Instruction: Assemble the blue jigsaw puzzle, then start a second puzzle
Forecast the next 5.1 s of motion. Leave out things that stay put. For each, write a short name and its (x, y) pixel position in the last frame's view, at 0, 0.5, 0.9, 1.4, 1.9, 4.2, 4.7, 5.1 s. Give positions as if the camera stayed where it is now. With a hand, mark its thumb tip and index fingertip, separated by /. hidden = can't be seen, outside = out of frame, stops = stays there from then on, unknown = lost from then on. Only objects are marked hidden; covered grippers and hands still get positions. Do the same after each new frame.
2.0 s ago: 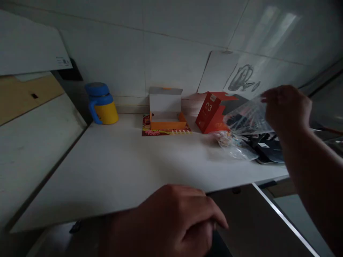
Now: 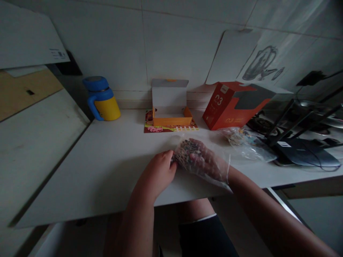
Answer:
clear bubble-wrap bag: (203, 161) (203, 162) (203, 164) (171, 143) (138, 99) (140, 107) stops
stack of jigsaw pieces: (187, 152) (188, 152) (193, 160) (199, 173) (179, 131) (175, 140) (174, 139) (172, 144)
left hand: (174, 162)/(178, 161) (178, 159)/(179, 164) (175, 158)/(176, 165) (138, 143)/(144, 143) (124, 109)/(116, 101) unknown
right hand: (190, 157)/(188, 140) (186, 164)/(189, 138) unknown

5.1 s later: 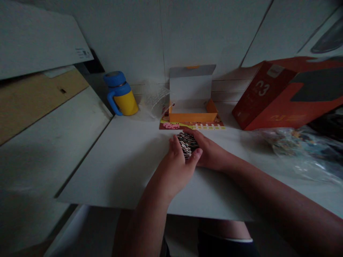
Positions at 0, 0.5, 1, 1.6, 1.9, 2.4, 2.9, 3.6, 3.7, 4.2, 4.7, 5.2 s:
stack of jigsaw pieces: (188, 144) (186, 147) (186, 147) (189, 145) (189, 144) (186, 143) (187, 146) (188, 151) stops
left hand: (199, 149)/(176, 136) (197, 152)/(174, 134) (194, 155)/(177, 134) (187, 152)/(185, 143) (188, 153)/(187, 147) (191, 152)/(186, 143) (191, 149)/(185, 145) (186, 141)/(176, 137) (190, 142)/(181, 138) (193, 149)/(177, 141) (233, 216)/(219, 215) (227, 210)/(220, 214)
right hand: (186, 160)/(182, 131) (185, 164)/(178, 134) (184, 165)/(177, 134) (194, 156)/(183, 133) (192, 154)/(183, 134) (189, 150)/(182, 129) (190, 180)/(183, 131) (184, 169)/(179, 135) (184, 169)/(178, 136) (188, 164)/(181, 139) (186, 170)/(182, 139) (186, 170)/(182, 139)

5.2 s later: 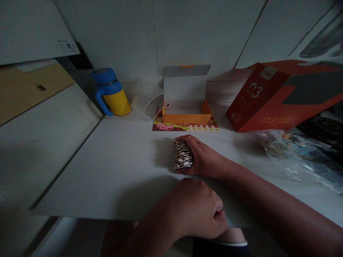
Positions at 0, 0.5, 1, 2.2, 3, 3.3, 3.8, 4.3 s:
stack of jigsaw pieces: (183, 154) (183, 154) (183, 155) (192, 139) (193, 140) (193, 144) (190, 154) (186, 157)
blue corner jigsaw piece: hidden hidden hidden (201, 134) (205, 128) (203, 132) (198, 141) (191, 146)
left hand: (221, 217)/(214, 222) (221, 217)/(213, 221) (220, 216)/(212, 221) (221, 216)/(212, 222) (219, 215)/(212, 221) (205, 207)/(193, 203) (191, 173)/(187, 148) (186, 170)/(183, 155)
right hand: (179, 175)/(175, 142) (180, 175)/(176, 142) (179, 175)/(175, 142) (190, 140)/(186, 139) (197, 131)/(188, 133) (195, 136)/(186, 140) (192, 148)/(184, 153) (183, 154)/(182, 159)

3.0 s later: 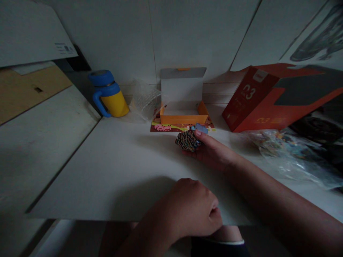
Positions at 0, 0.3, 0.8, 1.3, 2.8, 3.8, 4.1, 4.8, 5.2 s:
stack of jigsaw pieces: (190, 140) (190, 144) (187, 154) (183, 157) (183, 155) (184, 159) stops
blue corner jigsaw piece: (201, 128) (199, 133) (194, 141) (188, 146) (182, 148) (155, 139) (159, 141) (161, 142) (159, 140)
left hand: (215, 213)/(208, 219) (201, 206)/(190, 202) (188, 173)/(184, 148) (183, 170)/(180, 155) (193, 164)/(181, 140) (165, 146)/(151, 133) (167, 148)/(155, 134) (171, 147)/(153, 140) (165, 141)/(159, 134)
right hand: (193, 131)/(185, 133) (191, 136)/(183, 140) (188, 148)/(181, 153) (180, 154)/(179, 159) (187, 140)/(180, 149) (185, 161)/(180, 142) (184, 168)/(181, 144) (183, 163)/(181, 144) (184, 159)/(182, 143)

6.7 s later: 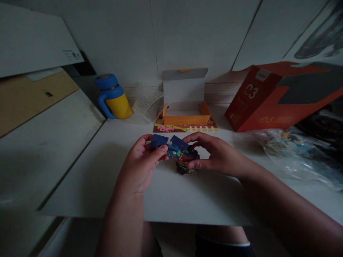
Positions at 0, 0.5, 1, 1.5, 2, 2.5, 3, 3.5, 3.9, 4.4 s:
stack of jigsaw pieces: (187, 162) (188, 160) (188, 160) (188, 160) (188, 160) (188, 160) (188, 160) (188, 160) (178, 159) (154, 158)
blue corner jigsaw piece: (159, 142) (168, 143) (164, 130) (160, 139) stops
blue edge jigsaw piece: (177, 146) (195, 139) (181, 133) (170, 139) stops
left hand: (169, 146)/(157, 139) (178, 145)/(164, 139) (170, 132)/(166, 127) (162, 140)/(164, 136) (163, 142)/(165, 137) (165, 145)/(169, 138) (167, 139)/(172, 132) (161, 126)/(165, 127) (161, 147)/(162, 137) (157, 169)/(157, 144)
right hand: (190, 168)/(183, 145) (196, 141)/(195, 138) (185, 133)/(185, 131) (171, 136)/(171, 136) (172, 137)/(173, 137) (174, 136)/(173, 136) (205, 161)/(194, 143) (196, 176)/(188, 156) (185, 176)/(180, 159) (158, 174)/(159, 161)

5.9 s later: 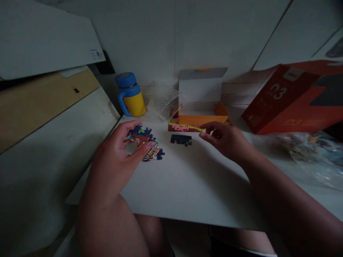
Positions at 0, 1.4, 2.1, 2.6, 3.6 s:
blue jigsaw piece with green marks: hidden (182, 156) (189, 154) (188, 151) (189, 148)
right hand: (199, 135)/(201, 132) (192, 157)/(193, 153) (190, 164)/(191, 153) (191, 158)/(191, 149) (190, 155)/(188, 147)

